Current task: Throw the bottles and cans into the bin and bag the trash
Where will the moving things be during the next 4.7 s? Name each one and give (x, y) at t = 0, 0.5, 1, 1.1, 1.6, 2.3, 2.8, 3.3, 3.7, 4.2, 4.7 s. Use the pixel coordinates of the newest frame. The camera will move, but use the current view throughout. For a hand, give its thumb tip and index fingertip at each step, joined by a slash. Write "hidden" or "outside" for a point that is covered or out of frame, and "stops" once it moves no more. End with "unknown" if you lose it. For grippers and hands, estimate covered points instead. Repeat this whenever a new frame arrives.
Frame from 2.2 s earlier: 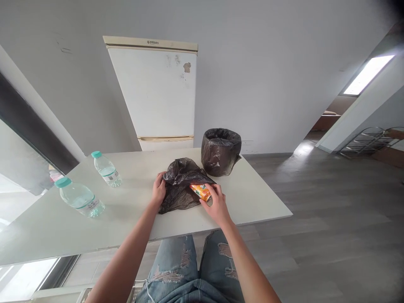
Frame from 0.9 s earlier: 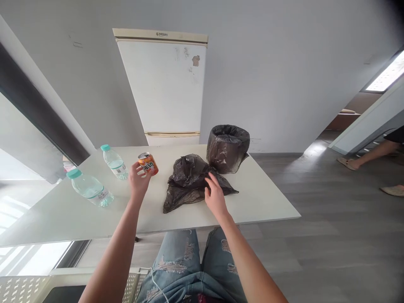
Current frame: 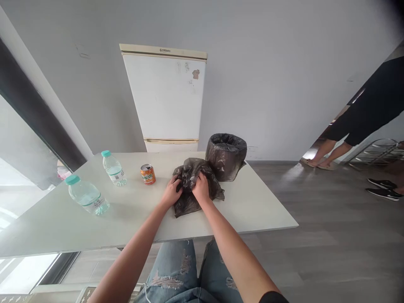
orange soda can: hidden hidden hidden hidden (194, 181) (200, 186) (197, 187) (188, 192) (167, 201) (136, 200) (137, 197)
loose black plastic bag: (193, 185) (190, 185) (189, 187) (188, 188) (185, 188) (185, 202) (190, 215) (196, 219) (196, 219) (189, 208) (190, 215)
left hand: (183, 187)/(183, 182) (176, 182)/(178, 181) (175, 181)/(176, 174) (174, 180)/(175, 173) (172, 178)/(172, 172) (166, 181)/(163, 171) (162, 194)/(172, 183) (167, 205)/(167, 191) (171, 209)/(159, 192) (141, 203)/(129, 193) (172, 214)/(162, 203)
right hand: (191, 181)/(189, 174) (191, 182)/(191, 176) (193, 182)/(187, 179) (191, 185)/(186, 180) (190, 185)/(190, 174) (209, 192)/(212, 189) (200, 202)/(205, 186) (191, 210)/(196, 187) (166, 221)/(175, 196) (209, 204)/(208, 196) (206, 239)/(202, 236)

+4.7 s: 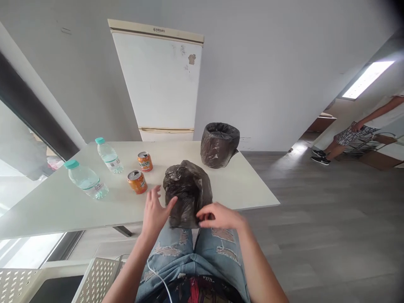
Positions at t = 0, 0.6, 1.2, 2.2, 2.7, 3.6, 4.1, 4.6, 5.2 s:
loose black plastic bag: (187, 194) (208, 216) (185, 239) (198, 219) (205, 210) (199, 186) (201, 187) (186, 189) (202, 187)
left hand: (170, 197)/(161, 188) (149, 206)/(153, 198) (145, 214)/(147, 207) (168, 217)/(166, 212) (182, 231)/(187, 218) (167, 194)/(175, 185) (184, 191)/(177, 174) (228, 193)/(225, 183) (188, 195)/(184, 181)
right hand: (201, 216)/(198, 214) (253, 207)/(244, 205) (209, 227)/(203, 212) unknown

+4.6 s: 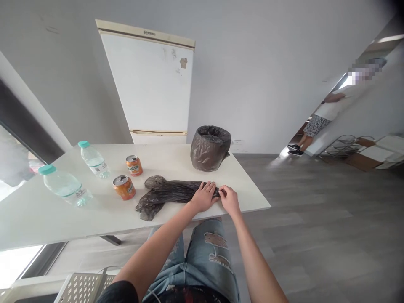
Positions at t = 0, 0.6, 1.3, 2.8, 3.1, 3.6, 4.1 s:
loose black plastic bag: (175, 193) (191, 190) (193, 191) (178, 196) (172, 197) (176, 195) (176, 195)
left hand: (220, 196)/(217, 185) (178, 199)/(175, 184) (170, 198)/(166, 183) (161, 193)/(166, 184) (164, 197)/(170, 188) (172, 196)/(175, 182) (176, 199)/(178, 188)
right hand: (221, 191)/(219, 192) (231, 188)/(229, 189) (229, 183)/(234, 186) (162, 205)/(167, 185) (178, 194)/(176, 181) (178, 199)/(177, 187) (178, 200)/(177, 187)

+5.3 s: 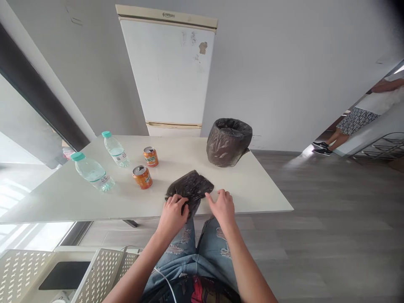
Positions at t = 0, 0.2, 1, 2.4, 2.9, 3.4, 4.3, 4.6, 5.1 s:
loose black plastic bag: (191, 190) (193, 198) (191, 188) (194, 193) (195, 193) (195, 193) (194, 198) (195, 202) (196, 194)
left hand: (186, 205)/(189, 201) (181, 193)/(182, 190) (187, 180)/(182, 177) (197, 194)/(200, 181) (196, 193)/(199, 182) (196, 193)/(199, 181) (181, 215)/(194, 205) (179, 211)/(188, 204) (191, 207)/(193, 201)
right hand: (209, 192)/(216, 193) (207, 193)/(212, 195) (200, 181)/(203, 182) (203, 189)/(198, 178) (200, 192)/(197, 181) (199, 193)/(198, 181) (217, 210)/(200, 198) (209, 207)/(198, 203) (205, 199)/(199, 198)

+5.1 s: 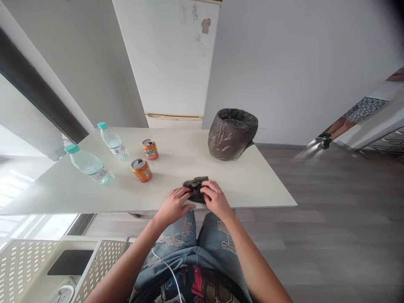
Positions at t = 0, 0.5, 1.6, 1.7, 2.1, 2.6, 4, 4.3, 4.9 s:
loose black plastic bag: (196, 189) (198, 188) (248, 176) (257, 177) (257, 177) (256, 176) (268, 185) stops
small bin with black liner: (232, 134) (232, 134) (232, 134) (232, 134) (232, 134) (232, 134) (219, 142) (190, 150) (190, 150)
left hand: (192, 201)/(194, 195) (192, 182)/(196, 184) (173, 181)/(177, 180) (173, 181)/(177, 180) (172, 180)/(177, 179) (172, 179)/(175, 179) (173, 180)/(177, 179) (166, 184)/(169, 183) (150, 174)/(133, 164)
right hand: (206, 194)/(199, 192) (204, 185)/(202, 187) (249, 178)/(248, 172) (258, 180)/(259, 174) (256, 178)/(266, 172) (256, 178)/(261, 174) (216, 134)/(218, 133) (185, 151)/(185, 147) (221, 163)/(221, 157)

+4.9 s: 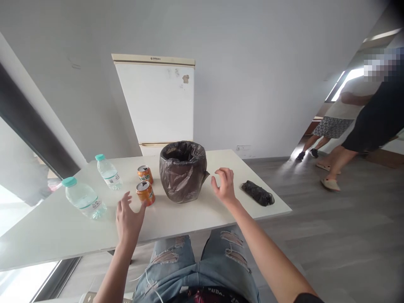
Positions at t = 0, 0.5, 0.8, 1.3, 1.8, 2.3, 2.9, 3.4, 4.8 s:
orange soda can: (145, 193) (146, 188) (136, 193) (141, 193) stops
clear bottle with teal cap: (109, 173) (109, 173) (109, 173) (109, 173) (109, 173) (109, 173) (109, 173) (109, 173) (132, 114)
left hand: (146, 199)/(129, 190) (153, 191)/(139, 182) (139, 193)/(114, 185) (88, 185)/(65, 176) unknown
right hand: (213, 178)/(212, 172) (215, 185)/(214, 187) (214, 186)/(214, 189) (214, 186)/(214, 189) (215, 187)/(214, 189) (214, 189)/(213, 191) stops

